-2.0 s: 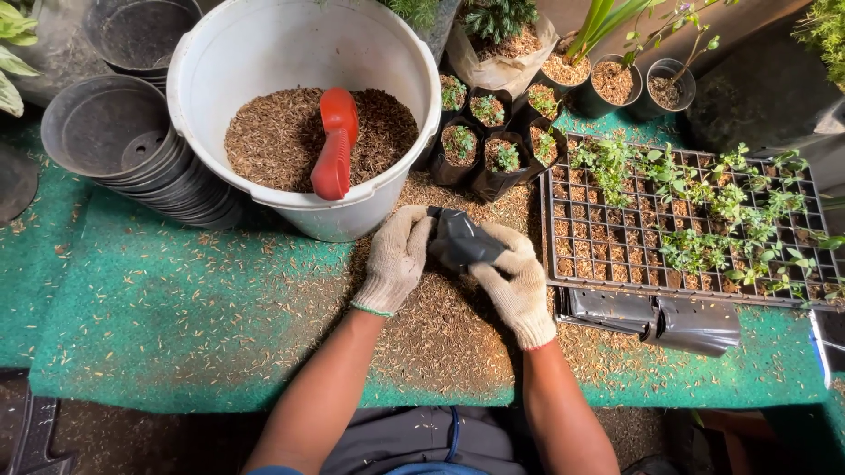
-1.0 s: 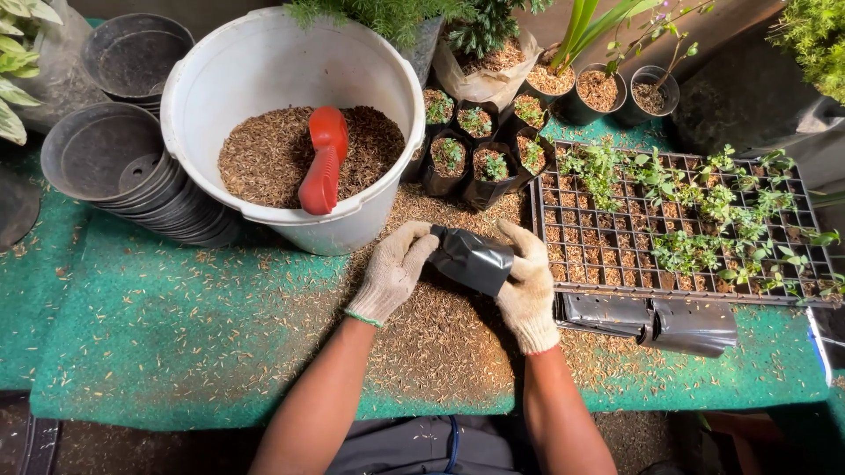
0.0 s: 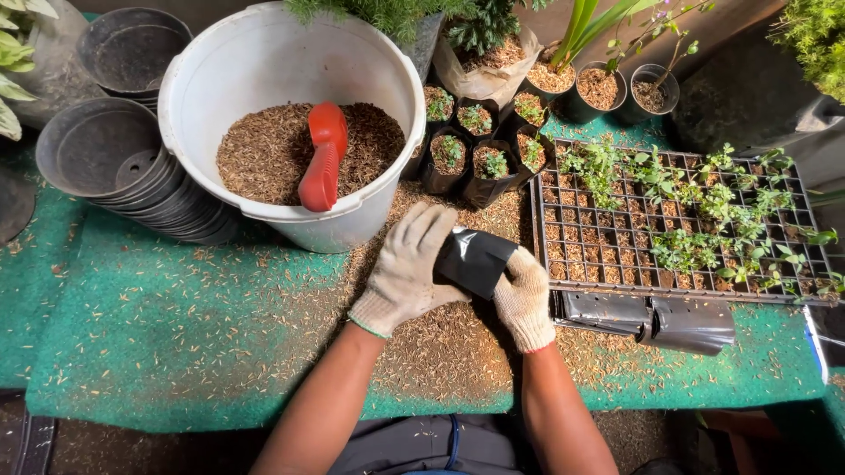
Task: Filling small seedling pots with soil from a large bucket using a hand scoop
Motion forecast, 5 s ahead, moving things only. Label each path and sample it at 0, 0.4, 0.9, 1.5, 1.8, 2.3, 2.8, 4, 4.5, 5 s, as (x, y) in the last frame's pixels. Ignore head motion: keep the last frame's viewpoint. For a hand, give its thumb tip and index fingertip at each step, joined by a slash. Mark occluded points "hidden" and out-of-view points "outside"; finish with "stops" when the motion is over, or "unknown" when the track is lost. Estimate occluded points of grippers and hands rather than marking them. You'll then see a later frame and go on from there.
black plastic seedling bag: (474, 260) (456, 259) (450, 260) (435, 241) (423, 230) (454, 235) (453, 241) (443, 237) (446, 243) (459, 247)
left hand: (477, 287)/(453, 214) (453, 283)/(458, 223) (457, 279)/(452, 223) (459, 276)/(444, 213) (466, 276)/(443, 204) (466, 280)/(426, 194) (479, 263)/(434, 205) (465, 273)/(441, 214) (451, 230)/(456, 211) (464, 272)/(440, 205)
right hand: (485, 256)/(484, 245) (466, 258)/(467, 245) (454, 258)/(437, 235) (475, 264)/(503, 199) (453, 257)/(456, 240) (467, 294)/(457, 277) (454, 301)/(488, 233) (449, 265)/(444, 255) (507, 255)/(517, 218) (465, 276)/(470, 241)

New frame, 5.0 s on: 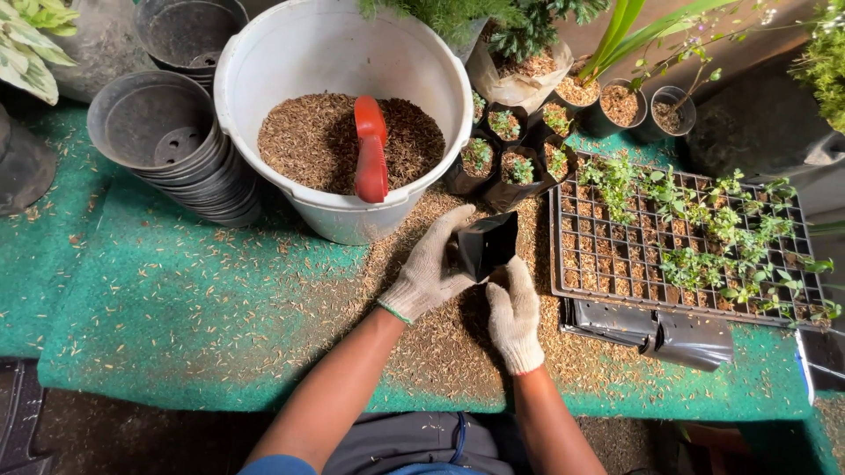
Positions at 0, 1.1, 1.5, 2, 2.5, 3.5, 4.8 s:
black plastic seedling bag: (487, 245) (476, 230) (476, 233) (475, 237) (481, 230) (478, 241) (482, 230)
red hand scoop: (371, 142) (371, 142) (371, 142) (375, 92) (422, 44) hidden (372, 116)
left hand: (492, 271)/(473, 203) (501, 260)/(477, 227) (434, 208)/(474, 202) (489, 267)/(485, 225) (462, 216)/(466, 212) (482, 254)/(476, 228) (499, 259)/(496, 220)
right hand: (490, 274)/(496, 240) (496, 280)/(549, 220) (408, 184)/(336, 124) (396, 108)/(437, 110) (423, 55)/(483, 86) (398, 112)/(413, 125) (410, 108)/(415, 118)

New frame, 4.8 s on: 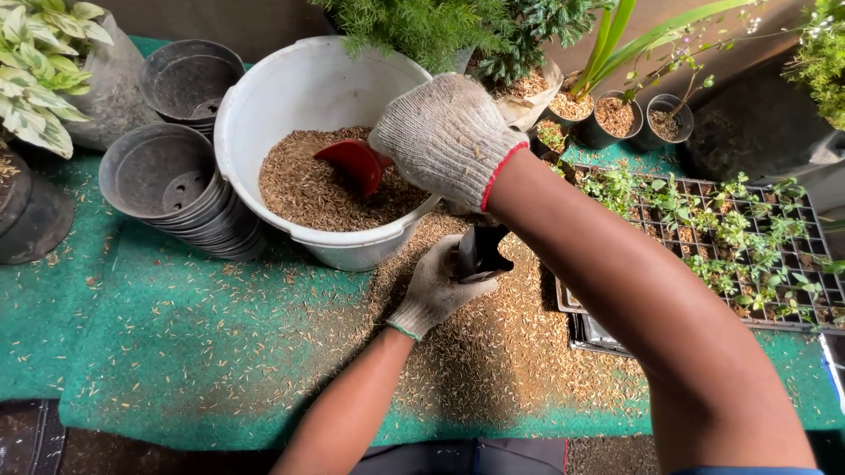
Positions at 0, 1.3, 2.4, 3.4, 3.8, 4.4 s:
black plastic seedling bag: (483, 253) (481, 253) (480, 251) (484, 261) (487, 275) (470, 270)
red hand scoop: (362, 164) (389, 138) (579, 245) (566, 267) (536, 269) (478, 267)
left hand: (502, 282)/(496, 243) (501, 280)/(485, 257) (494, 284)/(477, 242) (499, 293)/(486, 242) (512, 318)/(493, 245) (504, 304)/(498, 255)
right hand: (403, 143)/(409, 151) (427, 173)/(435, 153) (613, 282)/(607, 252) (624, 291)/(608, 272) (588, 270)/(593, 269) (516, 249)/(520, 258)

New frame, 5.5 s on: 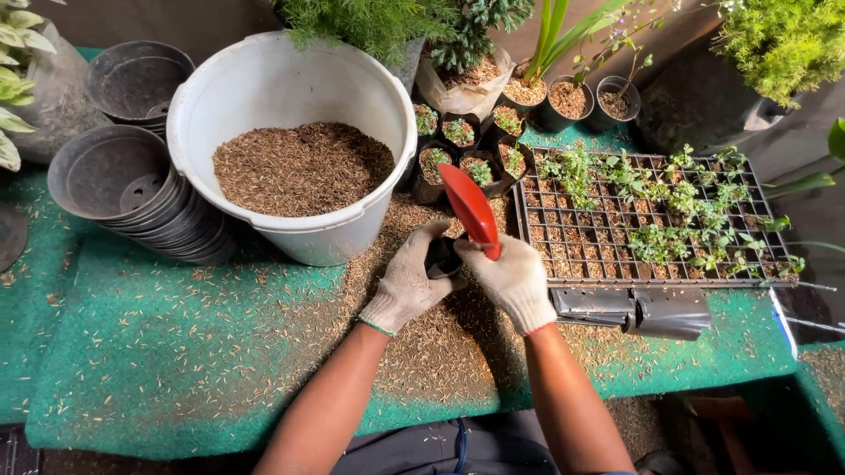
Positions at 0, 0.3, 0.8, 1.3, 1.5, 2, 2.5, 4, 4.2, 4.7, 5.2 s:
black plastic seedling bag: (444, 257) (449, 252) (442, 248) (425, 254) (441, 248) (439, 243) (433, 231) (435, 237) (434, 238) (438, 227) (433, 226)
red hand scoop: (471, 211) (509, 192) (517, 193) (454, 245) (486, 208) (504, 179) (462, 142) (305, 172) (296, 170) (302, 149) (375, 119)
left hand: (472, 284)/(449, 224) (451, 209)/(460, 233) (442, 226)/(439, 238) (432, 222)/(429, 227) (438, 229)/(424, 239) (423, 221)/(426, 231) (439, 233)/(432, 218) (456, 252)/(439, 213) (454, 252)/(436, 223) (454, 255)/(431, 210) (449, 251)/(441, 239)
right hand: (461, 248)/(470, 259) (467, 241)/(469, 243) (470, 240)/(472, 238) (452, 269)/(459, 280) (472, 236)/(485, 231) (474, 225)/(491, 208) (486, 210)/(506, 175) (330, 175)/(368, 169) (341, 172)/(359, 170) (346, 166)/(356, 161) (436, 175)/(440, 153)

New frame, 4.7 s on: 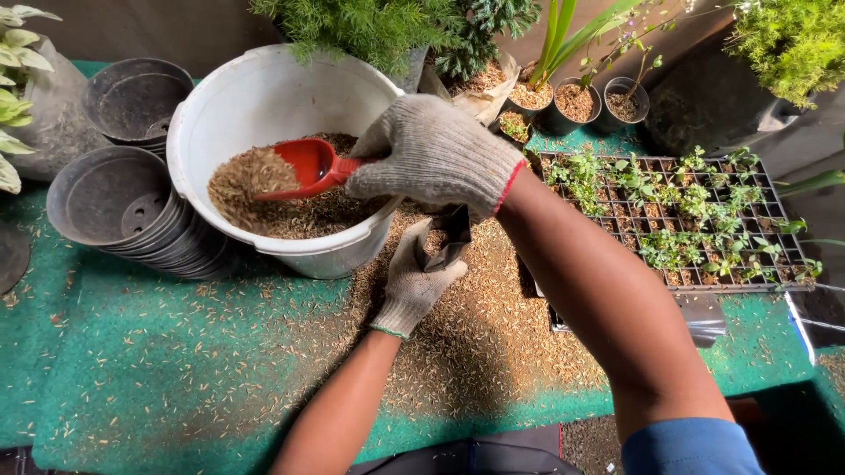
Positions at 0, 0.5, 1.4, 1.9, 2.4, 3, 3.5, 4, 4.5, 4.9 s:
black plastic seedling bag: (445, 239) (441, 239) (436, 239) (427, 250) (425, 251) (422, 251) (420, 251) (426, 245) stops
red hand scoop: (306, 169) (381, 137) (536, 235) (516, 258) (508, 251) (498, 247) (465, 253) (515, 217) (324, 149) (302, 165)
left hand: (462, 268)/(438, 221) (458, 265)/(449, 252) (444, 260)/(430, 223) (455, 267)/(419, 225) (419, 225)/(414, 237) (418, 230)/(398, 264) (417, 236)/(433, 220) (453, 259)/(435, 222) (453, 255)/(422, 221) (454, 255)/(419, 219)
right hand: (352, 186)/(362, 179) (445, 193)/(448, 170) (577, 291)/(582, 265) (566, 307)/(566, 278) (543, 270)/(593, 278) (563, 277)/(580, 277) (527, 280)/(539, 275) (586, 273)/(592, 214) (370, 137)/(369, 130) (343, 156)/(349, 148)

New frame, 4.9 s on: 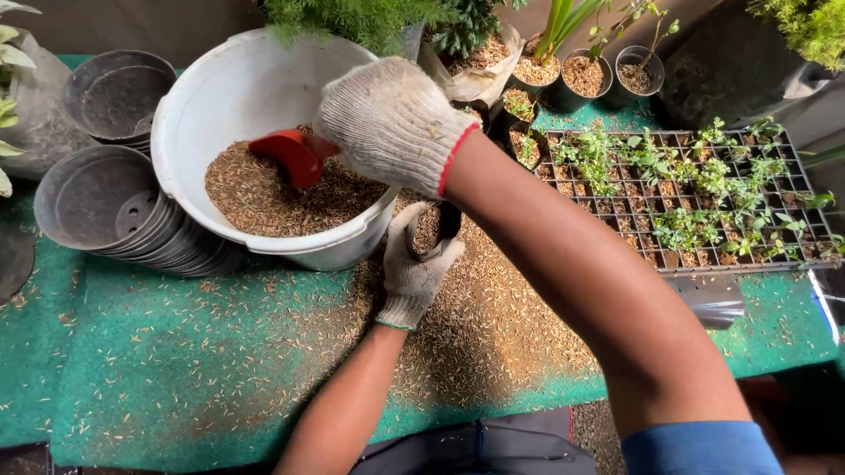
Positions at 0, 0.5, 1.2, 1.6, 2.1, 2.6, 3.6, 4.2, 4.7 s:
black plastic seedling bag: (432, 228) (430, 236) (439, 239) (441, 248) (440, 253) (442, 252) (442, 248) (439, 257) (444, 251)
red hand scoop: (296, 156) (292, 187) (402, 148) (547, 230) (548, 260) (545, 261) (535, 243) (488, 254) (548, 255)
left hand: (459, 243)/(422, 207) (463, 244)/(427, 209) (472, 256)/(457, 242) (474, 253)/(447, 221) (470, 262)/(426, 225) (419, 231)/(437, 224) (418, 234)/(428, 222) (467, 263)/(431, 230) (471, 265)/(426, 229)
right hand: (338, 145)/(344, 136) (336, 186)/(368, 181) (463, 212)/(455, 169) (595, 289)/(593, 248) (595, 313)/(598, 274) (597, 310)/(596, 263) (607, 276)/(584, 252) (543, 278)/(549, 265) (619, 295)/(619, 266)

